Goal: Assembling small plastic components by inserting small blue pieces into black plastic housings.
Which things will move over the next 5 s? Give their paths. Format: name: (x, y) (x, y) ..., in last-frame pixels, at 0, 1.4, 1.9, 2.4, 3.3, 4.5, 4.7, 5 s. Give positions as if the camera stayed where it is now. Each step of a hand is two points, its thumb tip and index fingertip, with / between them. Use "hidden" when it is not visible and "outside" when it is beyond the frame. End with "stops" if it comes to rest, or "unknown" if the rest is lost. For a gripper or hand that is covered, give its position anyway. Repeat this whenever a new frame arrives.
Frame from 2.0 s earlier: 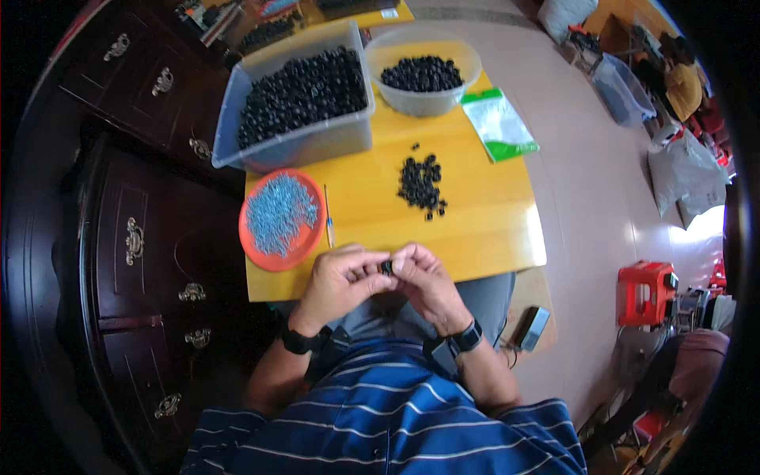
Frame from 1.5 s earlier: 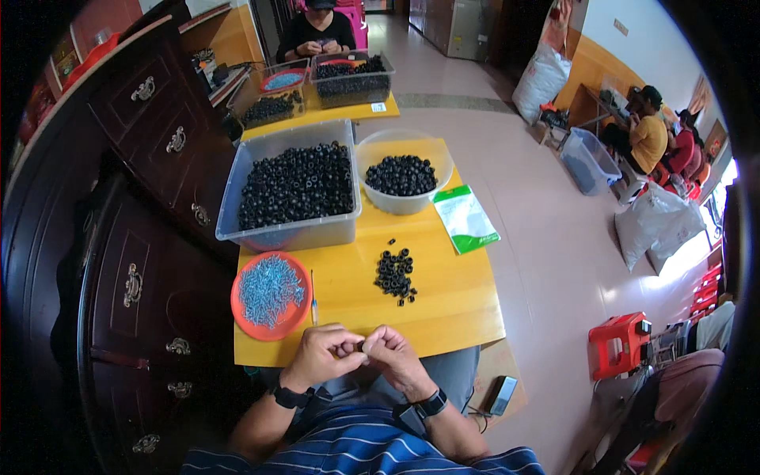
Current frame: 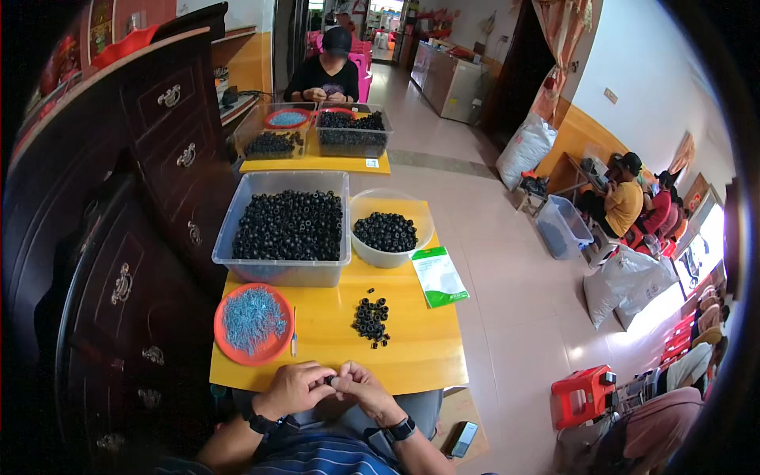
black plastic housing: hidden hidden hidden hidden (387, 336) (388, 351) (371, 363) (361, 368)
left hand: (334, 389)/(332, 375) (332, 382)/(331, 368) (320, 386)/(317, 370) (266, 364)/(264, 356) (262, 340)/(261, 340) (318, 373)/(321, 368) (333, 372)/(337, 366) (335, 376)/(338, 370)
right hand: (335, 377)/(341, 378) (333, 372)/(339, 371) (369, 309)/(369, 306) (399, 298)/(400, 297) (391, 335)/(394, 335) (392, 351)/(386, 344) (377, 364)/(372, 355) (365, 372)/(360, 362)

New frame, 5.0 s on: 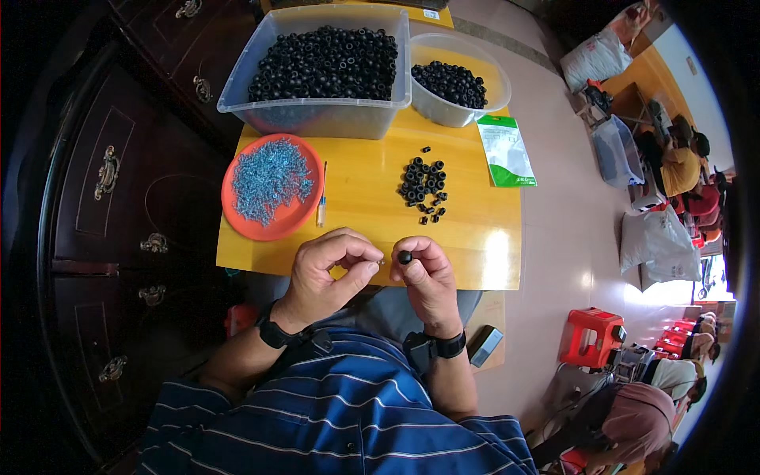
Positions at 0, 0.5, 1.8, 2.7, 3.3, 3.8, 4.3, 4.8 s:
black plastic housing: (405, 256) (387, 260) (419, 265) (435, 262) (438, 260) (400, 262) (381, 266) (381, 267)
small black plastic insert: (424, 220) (424, 220) (424, 220) (423, 222) (417, 229) (389, 262) (371, 264) hidden
left hand: (371, 265)/(376, 257) (372, 259)/(376, 251) (412, 270)/(414, 263) (417, 227)/(413, 220) (415, 230)/(412, 226) (379, 266)/(383, 257) (364, 268)/(368, 257) (369, 271)/(374, 261)
right hand: (410, 263)/(404, 247) (384, 268)/(386, 250) (428, 263)/(418, 256) (443, 268)/(435, 253) (444, 266)/(438, 252) (412, 266)/(400, 251) (394, 268)/(384, 257) (392, 269)/(384, 258)

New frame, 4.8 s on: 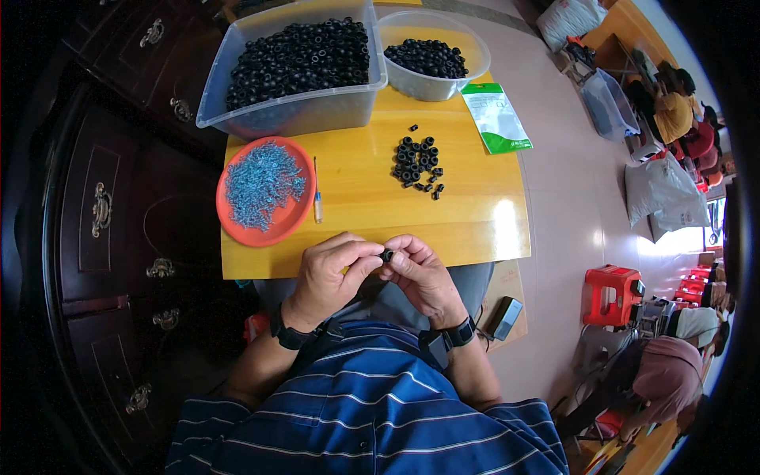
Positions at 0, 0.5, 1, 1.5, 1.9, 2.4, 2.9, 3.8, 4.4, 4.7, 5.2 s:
black plastic housing: (386, 254) (386, 260) (383, 277) (379, 279) (375, 280) (377, 278) (374, 280) (363, 274) (366, 272) hidden hidden
left hand: (375, 260)/(378, 249) (375, 265)/(377, 254) (381, 292)/(393, 266) (382, 292)/(386, 270) (378, 291)/(378, 271) (380, 290)/(386, 269) (378, 287)/(380, 271) (363, 281)/(366, 264) (374, 281)/(370, 264) (366, 282)/(363, 262) (309, 245)/(305, 237)
right hand: (398, 254)/(388, 244) (399, 257)/(388, 247) (393, 273)/(392, 256) (389, 271)/(398, 265) (384, 271)/(393, 265) (386, 269)/(394, 264) (386, 269)/(390, 266) (374, 264)/(382, 264) (374, 269)/(377, 266) (414, 192)/(416, 192) (444, 168)/(442, 166)

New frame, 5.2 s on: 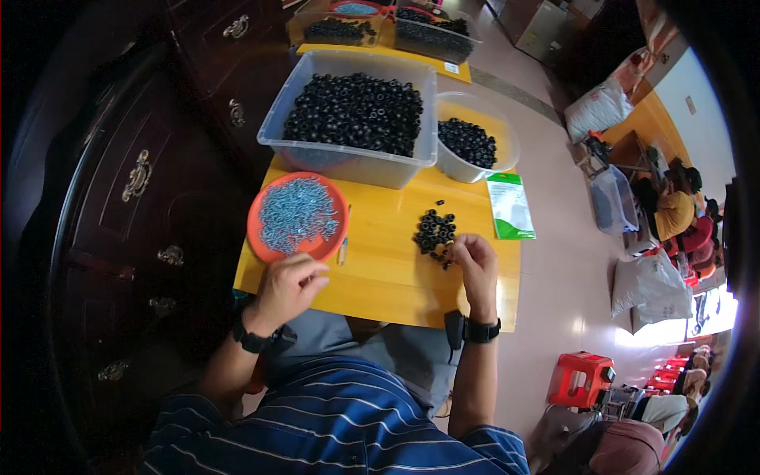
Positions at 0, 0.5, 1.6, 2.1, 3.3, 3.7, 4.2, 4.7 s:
small blue spring: hidden hidden hidden hidden (330, 255) (321, 264) (314, 261) (320, 266)
left hand: (325, 282)/(324, 273) (317, 245)/(319, 239) (308, 240)/(306, 238) (302, 239)/(300, 234) (320, 248)/(322, 249) (317, 256)/(316, 259) (306, 256)/(306, 263) (315, 267)/(315, 264)
right hand: (456, 243)/(455, 241) (454, 265)/(452, 263) (437, 250)/(441, 243) (432, 248)/(434, 236) (343, 256)/(328, 265) (329, 257)/(322, 273) (318, 260)/(312, 267) (325, 262)/(318, 267)

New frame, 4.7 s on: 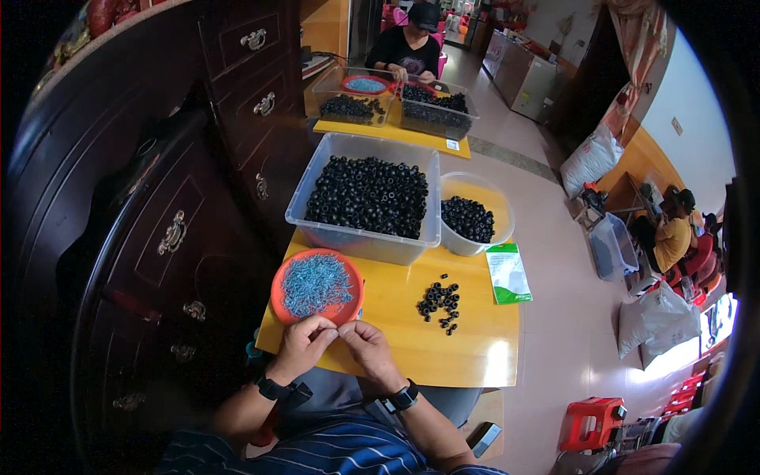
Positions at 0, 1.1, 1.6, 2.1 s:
small blue spring: (337, 330) hidden (364, 343) (376, 350)
left hand: (333, 331)/(333, 329) (331, 336)/(329, 335) (360, 349)/(357, 346) (372, 353)/(370, 350)
right hand: (342, 327)/(336, 332) (350, 320)/(347, 314) (383, 345)/(371, 343) (382, 350)/(372, 348)

